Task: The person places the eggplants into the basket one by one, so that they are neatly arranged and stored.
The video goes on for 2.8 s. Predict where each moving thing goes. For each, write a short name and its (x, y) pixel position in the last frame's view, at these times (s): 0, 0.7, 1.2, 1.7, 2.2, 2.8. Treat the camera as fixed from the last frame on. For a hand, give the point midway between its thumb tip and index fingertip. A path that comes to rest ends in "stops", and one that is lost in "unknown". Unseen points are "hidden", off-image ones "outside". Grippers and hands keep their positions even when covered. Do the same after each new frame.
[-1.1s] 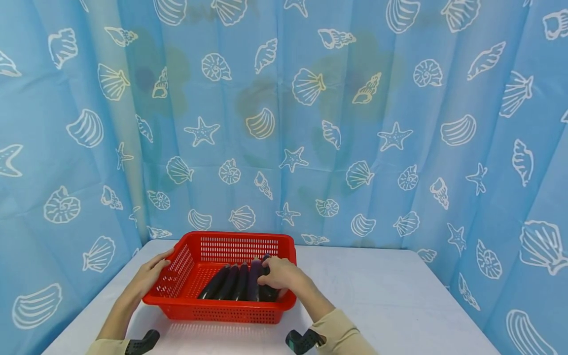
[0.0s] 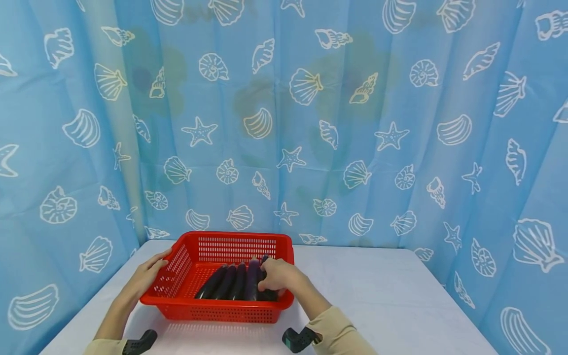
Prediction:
dark curved eggplant: (211, 283) (199, 280) (206, 283) (206, 282) (200, 281) (192, 278)
dark slender eggplant: (225, 283) (221, 282) (221, 282) (221, 282) (213, 283) (207, 281)
dark slender eggplant: (238, 283) (235, 283) (234, 282) (234, 282) (227, 283) (222, 282)
lighter purple eggplant: (251, 281) (249, 281) (248, 281) (248, 281) (242, 281) (238, 282)
dark thick eggplant: (264, 281) (262, 282) (262, 280) (261, 281) (256, 283) (253, 284)

